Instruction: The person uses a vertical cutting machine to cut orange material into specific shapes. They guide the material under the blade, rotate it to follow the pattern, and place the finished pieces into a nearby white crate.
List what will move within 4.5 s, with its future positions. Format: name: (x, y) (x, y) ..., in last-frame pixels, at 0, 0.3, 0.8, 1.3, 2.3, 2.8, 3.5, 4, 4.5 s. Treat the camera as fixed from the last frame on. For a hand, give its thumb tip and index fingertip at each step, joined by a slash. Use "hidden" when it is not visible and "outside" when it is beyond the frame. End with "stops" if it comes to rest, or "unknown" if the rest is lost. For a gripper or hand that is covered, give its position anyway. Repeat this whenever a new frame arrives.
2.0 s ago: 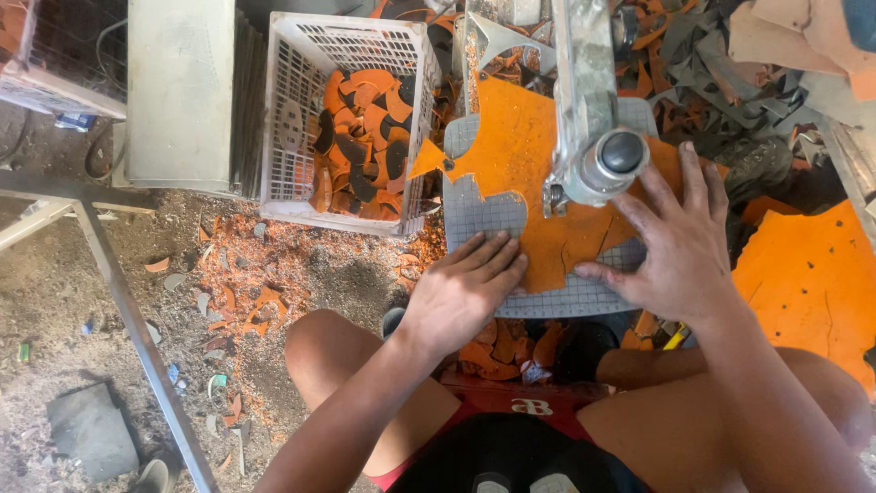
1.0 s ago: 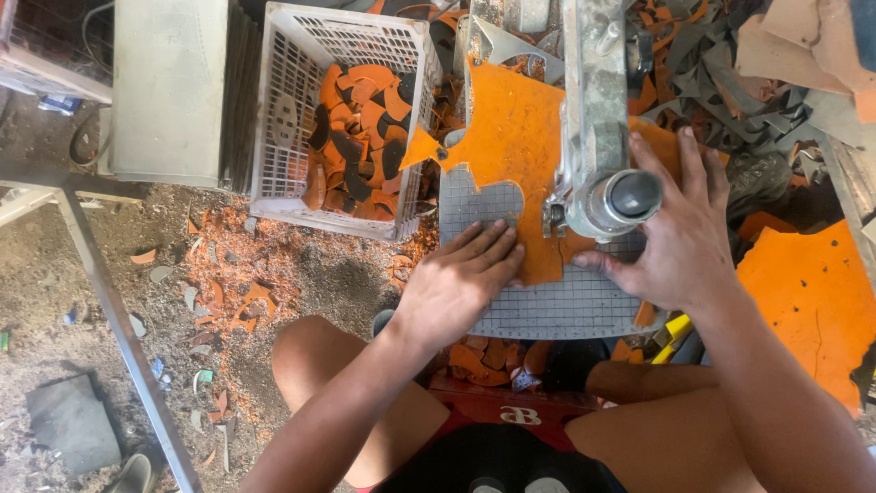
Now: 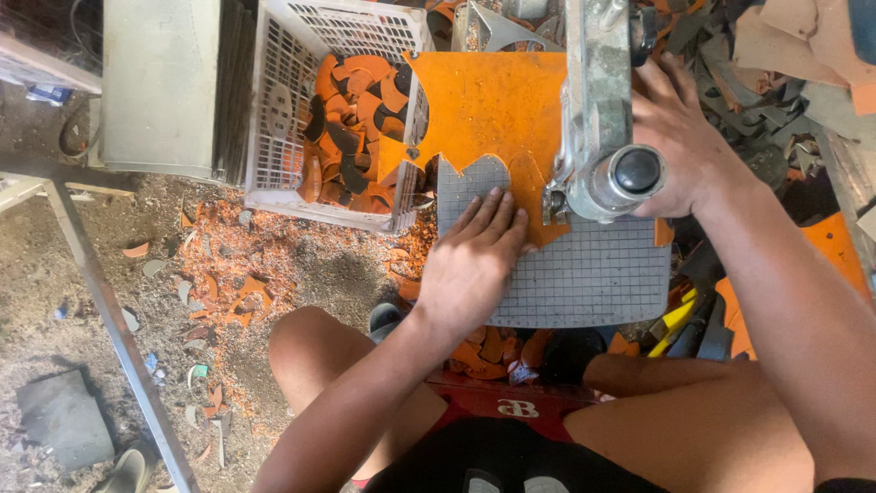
large jagged orange sheet: (501, 110) (484, 108) (471, 106) (471, 117) (443, 117) (424, 152) (419, 200) (417, 213) (419, 206)
left hand: (533, 237)/(522, 213) (537, 239)/(521, 213) (518, 232)/(513, 204) (489, 220)/(516, 209) (517, 241)/(549, 183) (534, 241)/(531, 175) (531, 245)/(519, 206) (520, 245)/(525, 203) (519, 235)/(529, 190)
right hand: (597, 212)/(571, 119) (572, 160)/(564, 96) (608, 156)/(606, 122) (594, 105)/(594, 93) (549, 79)/(546, 33) (647, 126)/(654, 101) (575, 253)/(582, 243) (583, 242)/(591, 233) (585, 231)/(591, 223)

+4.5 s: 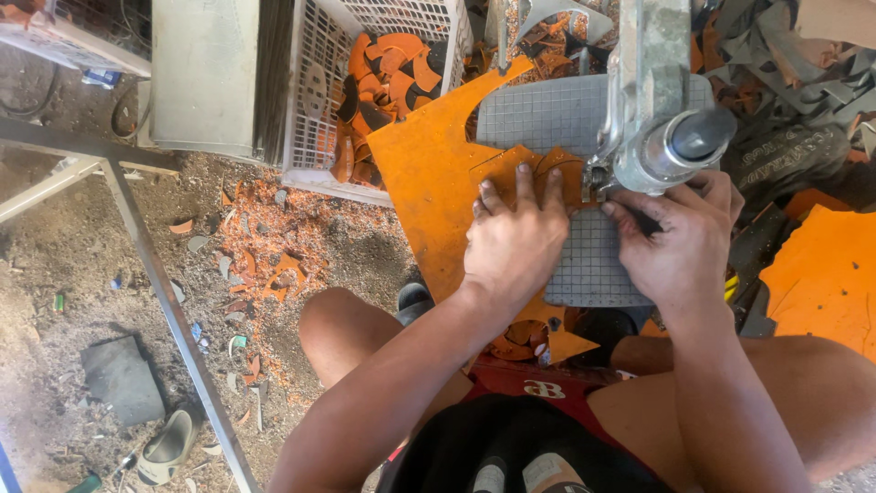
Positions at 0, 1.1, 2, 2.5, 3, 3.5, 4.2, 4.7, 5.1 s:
large jagged orange sheet: (438, 185) (440, 160) (408, 220) (304, 270) (350, 305) (522, 401) (709, 363) (745, 278) (732, 259)
small curved orange piece: hidden (566, 132) (526, 190) (522, 298) hidden hidden hidden hidden hidden
left hand: (539, 214)/(551, 168) (550, 172)/(544, 132) (414, 267)/(347, 226) (321, 330)/(228, 304) (347, 353)/(268, 330) outside/(552, 485) (560, 317)/(555, 292) (532, 276)/(538, 270) (533, 270)/(537, 261)
right hand: (609, 211)/(615, 202) (633, 184)/(638, 174) (498, 278)/(517, 210) (520, 365)/(526, 348) (558, 423)/(559, 401) (634, 408)/(618, 410) (631, 246)/(647, 220) (617, 305)/(626, 216) (620, 295)/(619, 204)

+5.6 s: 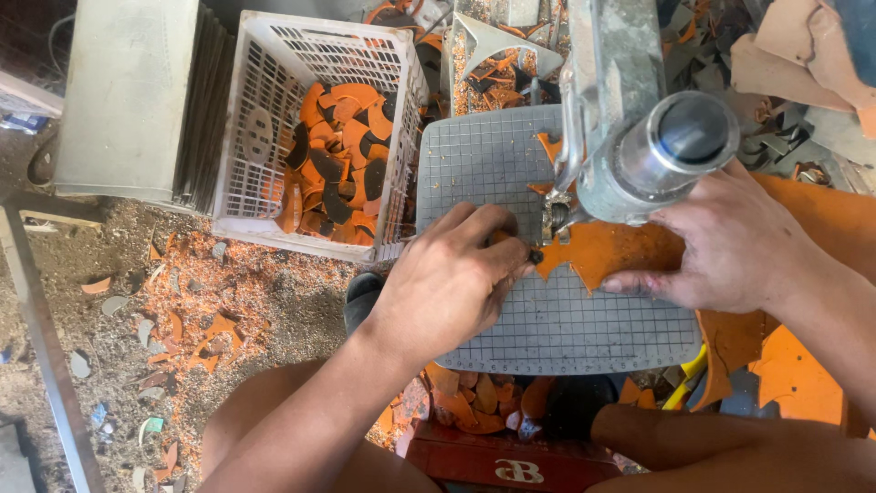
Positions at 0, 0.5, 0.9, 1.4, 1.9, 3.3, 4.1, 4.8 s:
large jagged orange sheet: (746, 260) (736, 281) (726, 329) (700, 323) (682, 314) (619, 342) (461, 317) (469, 326)
left hand: (500, 277)/(517, 264) (497, 253)/(516, 223) (520, 227)/(501, 200) (502, 249)/(489, 212) (508, 232)/(496, 199) (532, 186)/(516, 161) (536, 486)/(499, 395) (516, 403)/(505, 351)
right hand: (609, 300)/(619, 217) (596, 294)/(613, 202) (581, 294)/(627, 218) (635, 377)/(604, 263) (682, 430)/(651, 332) (541, 439)/(578, 352) (619, 444)/(627, 364) (630, 373)/(607, 339)

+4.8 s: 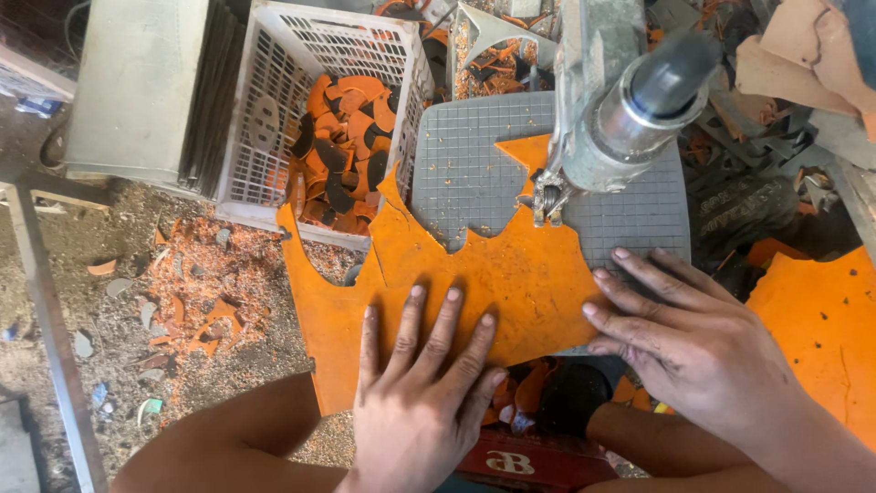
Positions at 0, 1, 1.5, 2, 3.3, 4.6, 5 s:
large jagged orange sheet: (458, 294) (454, 301) (457, 295) (451, 283) (457, 201) (484, 88) (510, 74)
left hand: (500, 367)/(492, 317) (520, 384)/(509, 334) (521, 375)/(511, 324) (517, 357)/(510, 306) (490, 286)/(497, 244) (489, 191)/(494, 152) (495, 169)/(498, 119)
right hand: (616, 346)/(594, 311) (634, 334)/(605, 298) (634, 326)/(606, 296) (637, 308)/(607, 282) (610, 272)/(591, 249) (578, 262)/(588, 229) (637, 269)/(597, 223)

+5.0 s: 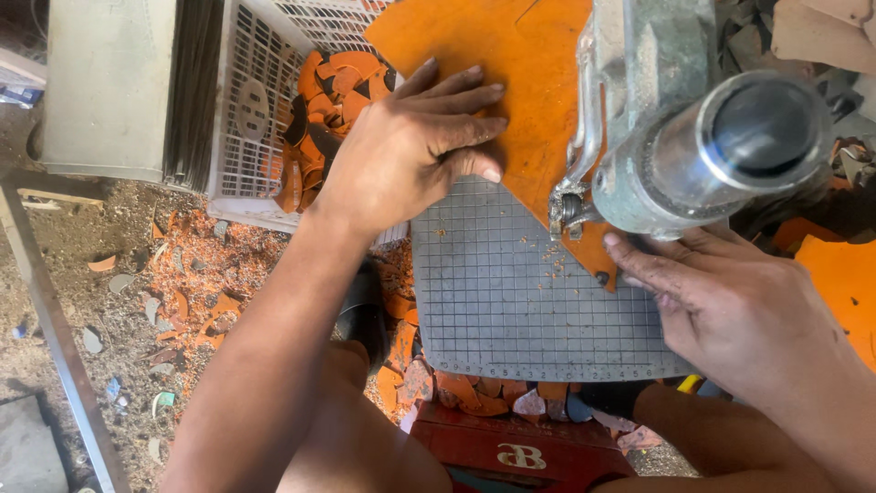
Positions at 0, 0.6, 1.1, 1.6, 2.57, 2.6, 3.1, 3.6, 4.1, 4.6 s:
large jagged orange sheet: (513, 68) (546, 65) (567, 44) (704, 89) (729, 111) (729, 112) (732, 89) (711, 34) (564, 73) (455, 121)
left hand: (498, 181)/(500, 122) (517, 147)/(516, 85) (542, 138)/(541, 63) (481, 256)/(493, 254) (534, 310)/(528, 245) (533, 310)/(528, 243) (535, 290)/(527, 230) (509, 240)/(512, 181) (520, 357)/(504, 326) (489, 201)/(478, 181)
right hand: (660, 288)/(614, 238) (643, 274)/(629, 237) (644, 233)/(612, 204) (600, 273)/(611, 182) (598, 260)/(650, 175) (597, 261)/(651, 173) (595, 242)/(628, 169) (629, 187)/(635, 156) (623, 351)/(633, 317) (588, 315)/(611, 270)

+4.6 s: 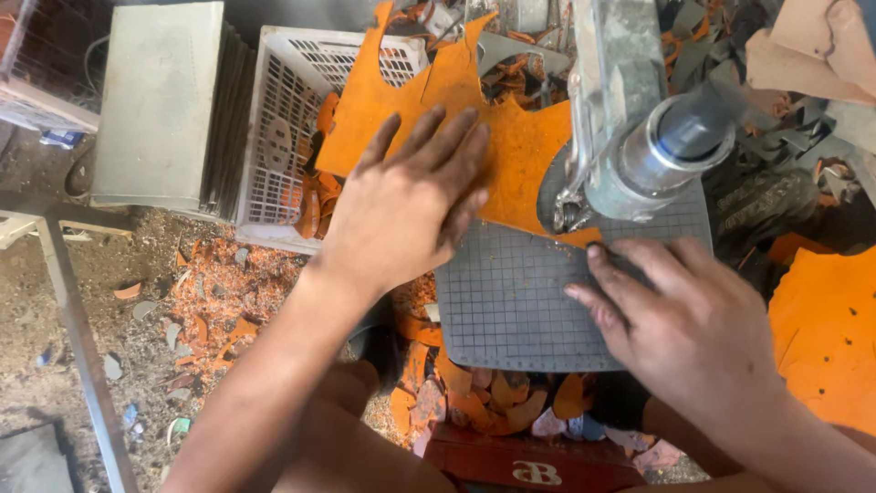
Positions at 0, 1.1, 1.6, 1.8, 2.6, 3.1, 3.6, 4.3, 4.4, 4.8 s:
large jagged orange sheet: (458, 137) (443, 226) (444, 211) (440, 213) (449, 292) (482, 313) (523, 359) (589, 395) (595, 393) (598, 379)
left hand: (488, 203)/(479, 187) (397, 317)/(396, 293) (394, 259)/(394, 244) (396, 273)/(394, 253) (526, 433)/(491, 362) (602, 436)/(541, 368) outside/(597, 411) (484, 389)/(495, 346) (491, 389)/(500, 346) (478, 375)/(500, 330)
right hand: (578, 305)/(597, 264) (601, 248)/(607, 229) (613, 238)/(599, 233) (606, 233)/(597, 225) (606, 186)/(607, 182) (591, 172)/(585, 163) (620, 297)/(638, 275) (609, 487)/(595, 359) outside/(604, 363) (637, 490)/(609, 359)

